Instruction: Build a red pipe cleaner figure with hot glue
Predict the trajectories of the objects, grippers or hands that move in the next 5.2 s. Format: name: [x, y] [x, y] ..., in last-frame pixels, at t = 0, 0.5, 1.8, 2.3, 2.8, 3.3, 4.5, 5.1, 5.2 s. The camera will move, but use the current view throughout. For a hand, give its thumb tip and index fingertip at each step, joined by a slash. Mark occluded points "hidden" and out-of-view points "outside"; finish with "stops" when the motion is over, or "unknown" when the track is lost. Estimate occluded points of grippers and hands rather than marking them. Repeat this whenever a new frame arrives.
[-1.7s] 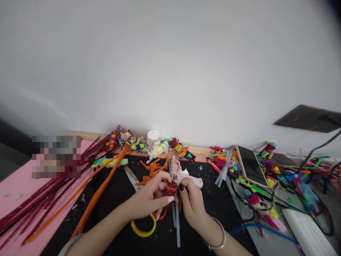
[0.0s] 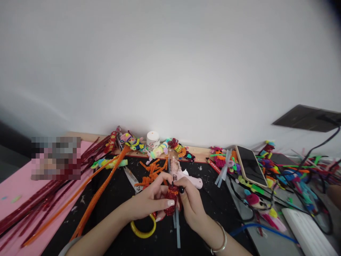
red pipe cleaner figure: [171, 198] [171, 194] [171, 191] [170, 189] [168, 187] [161, 180] [158, 174] stops
pale pink hot glue gun: [178, 174] [178, 174] [178, 174] [178, 174] [178, 174] [178, 176] [181, 180] stops
left hand: [174, 201]/[171, 188] [177, 202]/[172, 187] [175, 193]/[171, 186] [173, 189]/[171, 187] [170, 190]/[171, 188] [164, 177]/[162, 176] [157, 166]/[153, 164] [159, 168]/[156, 166] [158, 169]/[156, 166]
right hand: [183, 189]/[175, 188] [182, 190]/[173, 188] [182, 186]/[179, 191] [181, 190]/[178, 195] [181, 191]/[179, 197] [186, 183]/[183, 178] [176, 185]/[178, 183] [178, 186]/[180, 189] [179, 186]/[181, 190]

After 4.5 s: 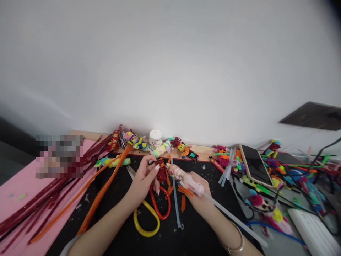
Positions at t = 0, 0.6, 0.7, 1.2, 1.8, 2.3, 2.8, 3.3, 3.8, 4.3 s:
red pipe cleaner figure: [161, 174] [162, 176] [162, 176] [163, 175] [163, 175] [162, 174] [164, 178] [175, 184] [175, 186] [176, 196]
pale pink hot glue gun: [185, 179] [186, 181] [186, 181] [186, 181] [187, 179] [184, 175] [179, 176] [180, 172] stops
left hand: [160, 165]/[156, 163] [162, 168]/[160, 166] [162, 168]/[159, 166] [162, 168]/[159, 165] [161, 168]/[159, 166] [159, 166]/[157, 164] [163, 171]/[161, 170] [170, 189]/[178, 192] [171, 190]/[174, 189] [176, 192]/[174, 190]
right hand: [179, 184]/[181, 183] [182, 185]/[184, 189] [183, 186]/[184, 189] [182, 185]/[182, 186] [181, 184]/[181, 183] [190, 180]/[188, 169] [190, 185]/[187, 175] [181, 195]/[182, 196] [186, 190]/[185, 191] [186, 190]/[185, 187]

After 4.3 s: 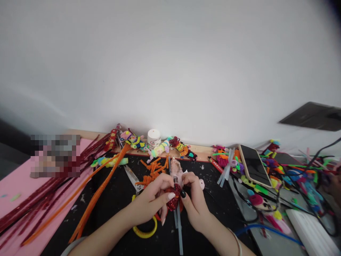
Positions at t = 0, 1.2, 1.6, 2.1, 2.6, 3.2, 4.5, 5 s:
red pipe cleaner figure: [174, 197] [172, 197] [171, 197] [170, 196] [171, 198] [170, 200] [171, 190] [173, 186]
left hand: [173, 192]/[172, 191] [173, 188]/[171, 186] [173, 187]/[172, 186] [170, 186]/[170, 184] [171, 187]/[171, 185] [170, 189]/[172, 185] [178, 202]/[173, 182] [176, 191]/[174, 179]
right hand: [184, 190]/[183, 188] [183, 192]/[183, 190] [182, 190]/[182, 187] [182, 192]/[180, 183] [180, 192]/[179, 184] [179, 193]/[173, 181] [175, 188]/[171, 188] [180, 185]/[175, 178]

